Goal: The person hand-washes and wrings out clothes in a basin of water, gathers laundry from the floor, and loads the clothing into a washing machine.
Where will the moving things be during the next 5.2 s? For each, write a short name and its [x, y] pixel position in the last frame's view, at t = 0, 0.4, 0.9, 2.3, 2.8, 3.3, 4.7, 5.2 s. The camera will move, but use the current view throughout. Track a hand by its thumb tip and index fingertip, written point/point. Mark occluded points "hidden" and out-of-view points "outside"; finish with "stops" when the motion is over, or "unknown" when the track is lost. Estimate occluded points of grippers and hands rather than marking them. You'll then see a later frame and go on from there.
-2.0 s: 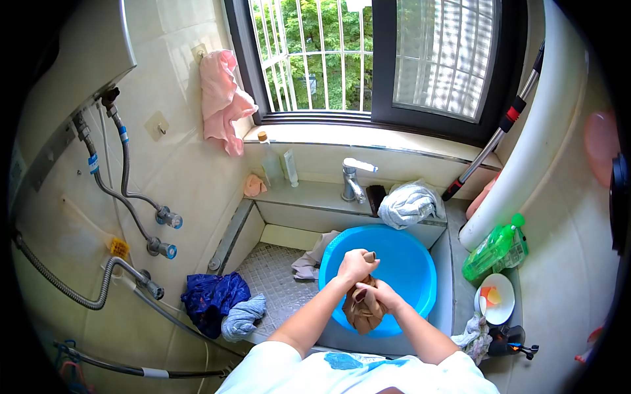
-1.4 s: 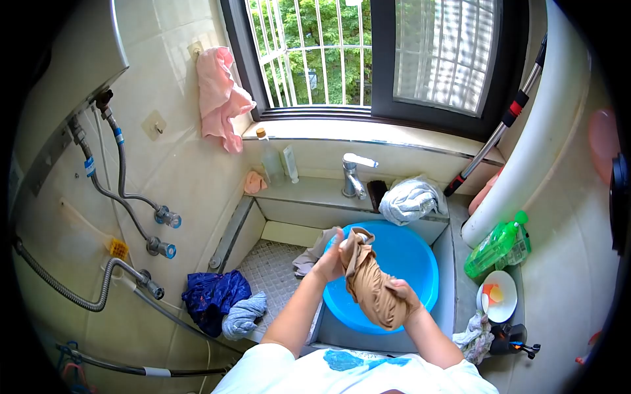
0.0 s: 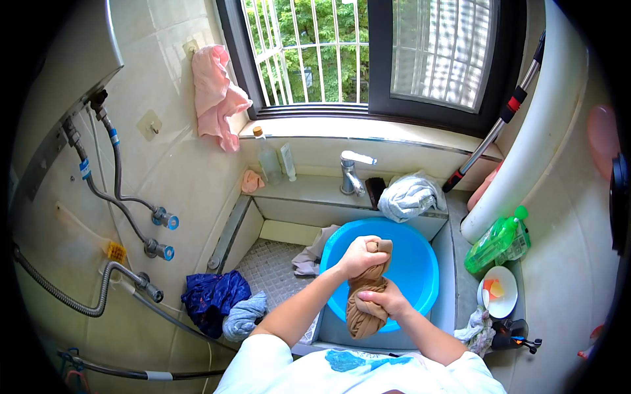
tan brown garment: [369, 290] [362, 286] [360, 287] [360, 276] [367, 282] [364, 282] [363, 284] [370, 289]
left hand: [388, 255]/[387, 250] [370, 251]/[364, 251] [364, 235]/[353, 236] [289, 252]/[340, 231] [355, 250]/[355, 242] [376, 253]/[369, 251] [303, 277]/[355, 230] [362, 265]/[366, 247]
right hand: [361, 294]/[358, 282] [355, 287]/[365, 272] [364, 294]/[362, 277] [396, 272]/[353, 273] [386, 296]/[364, 280] [356, 294]/[364, 278] [410, 278]/[368, 279] [398, 309]/[363, 292]

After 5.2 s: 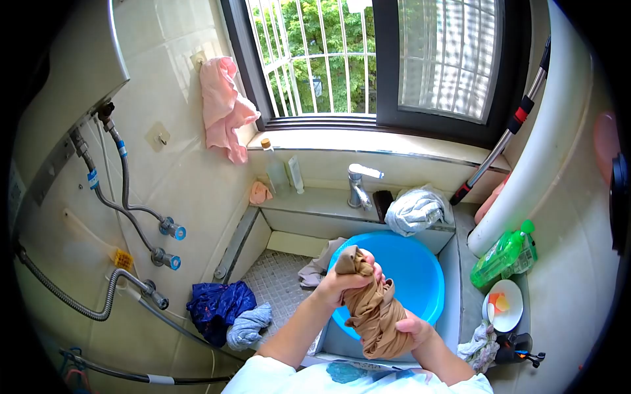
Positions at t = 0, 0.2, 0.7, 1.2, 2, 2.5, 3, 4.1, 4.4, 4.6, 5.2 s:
tan brown garment: [373, 305] [373, 302] [373, 296] [363, 292] [363, 295] [368, 294] [370, 289] [371, 293] [385, 285] [387, 281] [369, 298]
left hand: [365, 282]/[370, 263] [384, 277]/[382, 263] [388, 270]/[387, 265] [370, 265]/[364, 256] [293, 258]/[330, 243] [337, 253]/[354, 270] [385, 253]/[384, 261] [335, 235]/[361, 230] [325, 251]/[370, 255] [351, 288]/[358, 261] [328, 300]/[358, 268]
right hand: [400, 326]/[367, 307] [378, 328]/[363, 301] [362, 310]/[373, 291] [354, 325]/[379, 278] [414, 291]/[367, 294] [406, 301]/[372, 289] [359, 312]/[361, 293] [409, 300]/[371, 297] [422, 283]/[382, 280] [424, 283]/[386, 278] [404, 296]/[358, 309]

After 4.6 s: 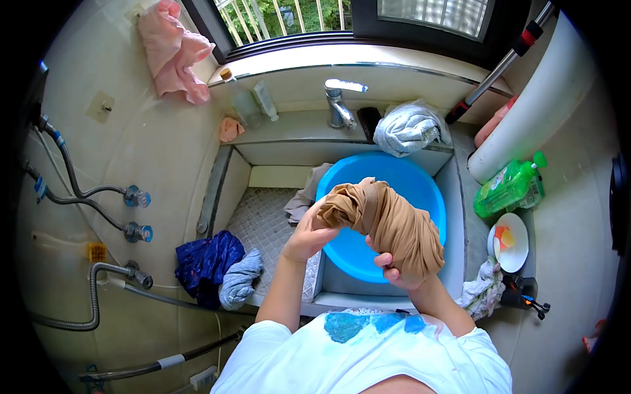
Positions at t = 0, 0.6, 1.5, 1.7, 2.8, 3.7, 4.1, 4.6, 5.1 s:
tan brown garment: [385, 221] [367, 248] [370, 245] [369, 243] [354, 261] [275, 248] [274, 258] stops
pale pink bra: [304, 197] [304, 197] [304, 197] [304, 197] [304, 197] [304, 197] [304, 197] [313, 175] [371, 183]
left hand: [340, 228]/[346, 192] [312, 251]/[346, 204] [381, 215]/[369, 209] [388, 209]/[376, 210] [329, 248]/[317, 239] [283, 291]/[275, 274] [286, 242]/[282, 225] [303, 171]/[299, 171] [357, 166]/[356, 160]
right hand: [428, 217]/[383, 212] [405, 235]/[351, 255] [376, 273]/[360, 236] [371, 266]/[364, 236] [360, 283]/[363, 253] [299, 294]/[293, 261] [367, 275]/[368, 265] [405, 276]/[408, 267] [389, 247]/[392, 229]

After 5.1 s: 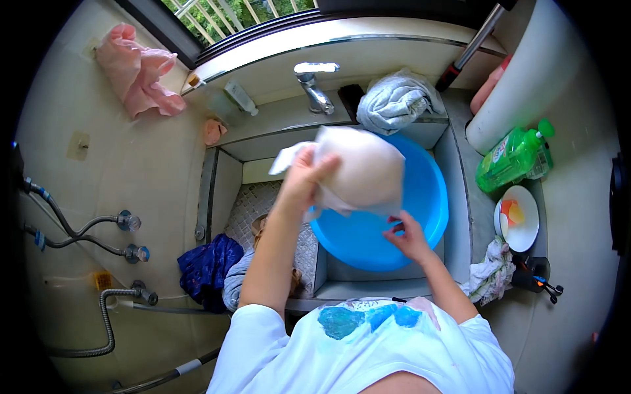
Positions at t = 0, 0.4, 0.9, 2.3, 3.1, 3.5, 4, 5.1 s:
pale pink bra: [353, 171] [385, 193] [370, 203] [373, 200] [371, 202] [377, 204] [401, 187] [393, 206]
left hand: [332, 156]/[333, 148] [376, 218]/[367, 186] [365, 198]/[356, 191] [357, 199]/[356, 194] [373, 227]/[373, 209] [354, 193]/[349, 191] [359, 213]/[355, 191] [335, 223]/[337, 213]
right hand: [385, 235]/[387, 214] [389, 223]/[387, 193] [381, 210]/[377, 195] [393, 220]/[391, 194] [398, 222]/[393, 191] [398, 205]/[399, 189] [427, 166]/[418, 173] [458, 173]/[449, 177]

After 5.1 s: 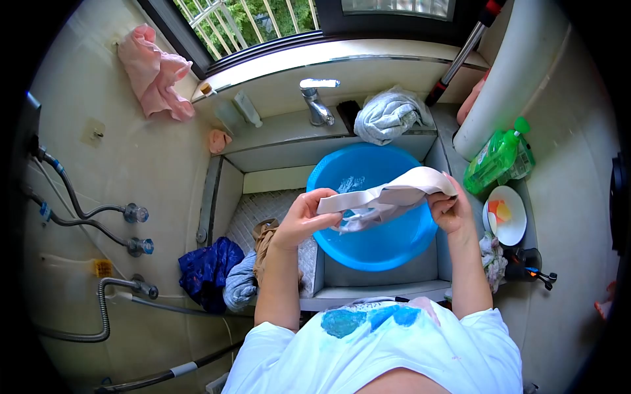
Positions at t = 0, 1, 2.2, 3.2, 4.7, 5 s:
pale pink bra: [388, 198] [254, 152] [162, 186] [167, 177] stops
light grey shorts: [388, 116] [388, 116] [388, 116] [390, 115] [380, 206] [377, 200]
left hand: [338, 212]/[340, 204] [203, 110]/[210, 103] [100, 127]/[99, 129] [247, 131]/[233, 110] [366, 214]/[358, 210] [385, 182]/[372, 187]
right hand: [445, 172]/[437, 175] [404, 228]/[407, 226] [411, 224]/[411, 222] [383, 141]/[382, 122] [370, 223]/[368, 196] [382, 210]/[396, 179]

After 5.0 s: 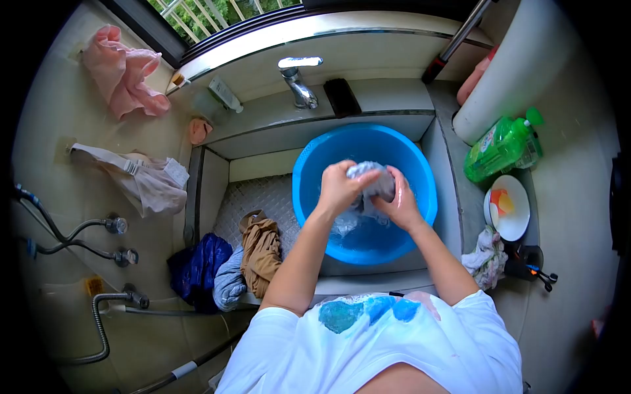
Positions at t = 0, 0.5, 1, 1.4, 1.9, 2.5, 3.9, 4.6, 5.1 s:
light grey shorts: [369, 189] [381, 188] [370, 199] [362, 199] [374, 178] [372, 193] [367, 194] [380, 154] [381, 188]
left hand: [376, 174]/[362, 178] [346, 161]/[338, 151] [368, 214]/[361, 188] [347, 206]/[342, 187] [318, 191]/[309, 162] [339, 194]/[345, 172] [371, 176]/[358, 169] [385, 217]/[376, 177] [361, 182]/[347, 167]
right hand: [374, 201]/[390, 166] [432, 166]/[435, 145] [383, 201]/[379, 185] [385, 191]/[385, 181] [414, 151]/[411, 136] [404, 185]/[407, 166] [348, 205]/[365, 176] [392, 179]/[401, 143] [415, 193]/[418, 185]

